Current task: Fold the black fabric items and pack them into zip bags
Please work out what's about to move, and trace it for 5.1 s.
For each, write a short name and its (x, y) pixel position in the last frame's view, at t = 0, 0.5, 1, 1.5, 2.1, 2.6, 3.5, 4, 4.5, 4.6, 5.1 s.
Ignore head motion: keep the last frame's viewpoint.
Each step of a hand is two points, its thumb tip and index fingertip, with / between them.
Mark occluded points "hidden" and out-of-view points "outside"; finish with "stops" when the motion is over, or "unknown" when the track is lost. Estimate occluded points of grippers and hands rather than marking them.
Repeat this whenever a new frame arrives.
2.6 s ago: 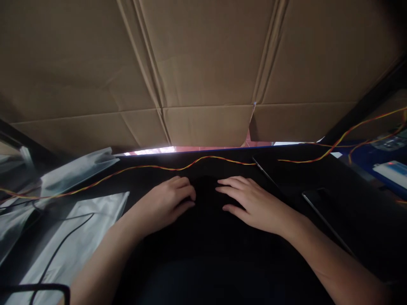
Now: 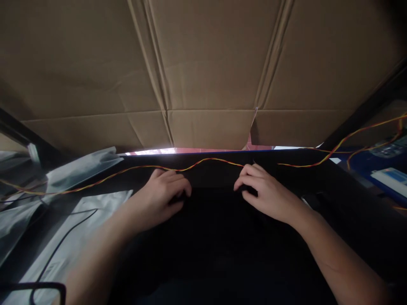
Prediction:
black fabric item: (213, 233) (216, 233) (216, 222) (237, 225) (233, 223) (227, 222) (229, 218) (197, 223) (205, 234) (211, 228) (220, 221)
left hand: (179, 199)/(187, 199) (154, 281)/(176, 256) (158, 228)/(189, 205) (229, 234)/(236, 215) (224, 213)/(234, 203) (202, 181)/(202, 184) (207, 196)/(211, 191) (181, 189)/(196, 194) (218, 209)/(224, 203) (216, 208)/(224, 201) (215, 205)/(228, 201)
right hand: (244, 191)/(234, 194) (275, 249)/(269, 241) (257, 209)/(258, 213) (262, 191)/(261, 186) (252, 197)/(255, 202) (268, 211)/(269, 203) (282, 206)/(288, 208) (216, 194)/(206, 198) (223, 227)/(206, 220) (240, 218)/(227, 209) (244, 214)/(249, 219)

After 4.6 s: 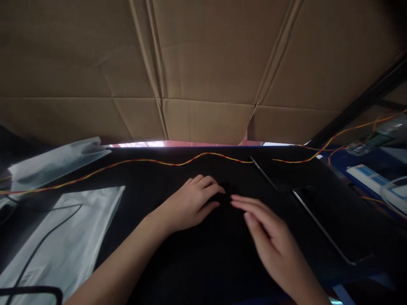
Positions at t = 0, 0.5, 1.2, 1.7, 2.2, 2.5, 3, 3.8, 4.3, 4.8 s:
black fabric item: (213, 222) (220, 215) (187, 222) (197, 220) (210, 220) (213, 226) (213, 226) (213, 226) (211, 214) (205, 212)
frosted zip bag with barcode label: (62, 242) (62, 242) (62, 242) (62, 242) (131, 222) (170, 211) (181, 210) (158, 199) (157, 202) (175, 203)
left hand: (219, 203)/(226, 196) (219, 200)/(231, 196) (188, 158)/(194, 159) (176, 179)/(180, 170) unknown
right hand: (246, 212)/(232, 204) (246, 208)/(250, 212) (212, 229)/(186, 227) (210, 187)/(193, 180) (212, 188)/(205, 189) (208, 198)/(201, 185) (213, 189)/(210, 191) (217, 202)/(211, 193) (211, 209)/(199, 200) (206, 214)/(196, 203)

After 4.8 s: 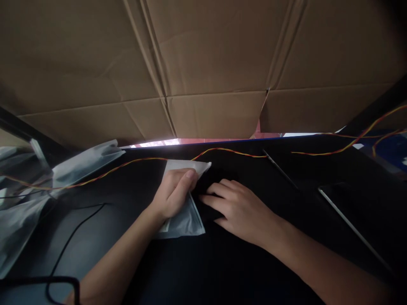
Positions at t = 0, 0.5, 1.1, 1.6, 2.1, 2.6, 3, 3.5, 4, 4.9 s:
black fabric item: (210, 212) (208, 210) (200, 217) (197, 225) (200, 230) (202, 230) (201, 229) (188, 233) (194, 241) (145, 224)
frosted zip bag with barcode label: (181, 202) (184, 200) (196, 208) (189, 219) (198, 225) (197, 229) (197, 226) (180, 235) (188, 238) (143, 225)
left hand: (193, 171)/(187, 194) (203, 225)/(213, 172) (221, 256)/(233, 173) (204, 232)/(214, 172) (210, 222)/(219, 176) (211, 224)/(216, 168) (208, 227)/(213, 164) (200, 177)/(205, 169) (201, 173)/(198, 184) (137, 265)/(162, 234)
right hand: (212, 214)/(200, 203) (202, 220)/(202, 200) (193, 230)/(190, 211) (208, 240)/(200, 232) (208, 244)/(196, 236) (222, 223)/(224, 219) (222, 215)/(215, 189) (218, 184)/(213, 188) (208, 200)/(218, 208) (216, 183)/(222, 193)

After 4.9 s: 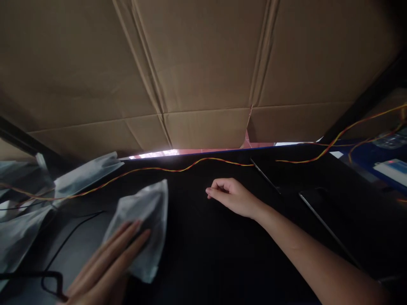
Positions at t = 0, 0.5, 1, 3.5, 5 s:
black fabric item: (140, 229) (119, 227) (91, 225) hidden hidden
frosted zip bag with barcode label: (139, 229) (118, 227) (90, 224) hidden hidden
frosted zip bag with barcode label: hidden hidden hidden (207, 225) (201, 179)
black fabric item: hidden hidden hidden (192, 229) (192, 193)
right hand: (205, 190)/(211, 199) (212, 195)/(223, 203) (210, 197)/(216, 204) (209, 201)/(205, 179) (199, 208)/(198, 217)

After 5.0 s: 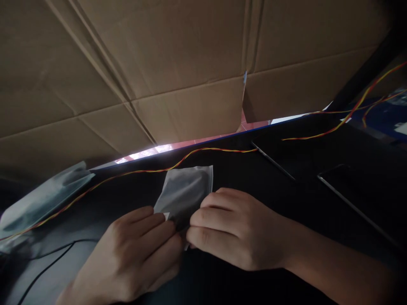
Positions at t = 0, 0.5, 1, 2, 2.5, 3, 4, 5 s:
frosted zip bag with barcode label: hidden (200, 249) (208, 260) (175, 264) (107, 278) (35, 276) stops
black fabric item: (183, 208) (191, 250) (198, 249) (216, 208) (217, 212) (214, 215) (200, 212) (194, 210)
right hand: (194, 234)/(195, 243) (218, 186)/(212, 194) (221, 193)/(222, 195) (225, 181)/(228, 179) (211, 201)/(221, 191) (215, 210)/(220, 211) (257, 169)/(237, 165) (231, 209)/(227, 215)

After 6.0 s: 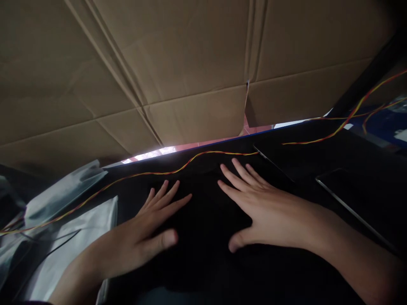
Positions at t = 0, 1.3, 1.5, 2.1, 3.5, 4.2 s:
black fabric item: (203, 225) (197, 231) (199, 228) (201, 225) (201, 218) (216, 214)
left hand: (181, 246)/(188, 197) (180, 202)/(183, 190) (185, 224)/(184, 185) (179, 204)/(180, 180) (154, 230)/(155, 222) (175, 224)/(167, 225)
right hand: (227, 256)/(213, 183) (203, 218)/(200, 186) (208, 203)/(204, 179) (223, 175)/(211, 166) (245, 206)/(248, 202) (264, 176)/(267, 175)

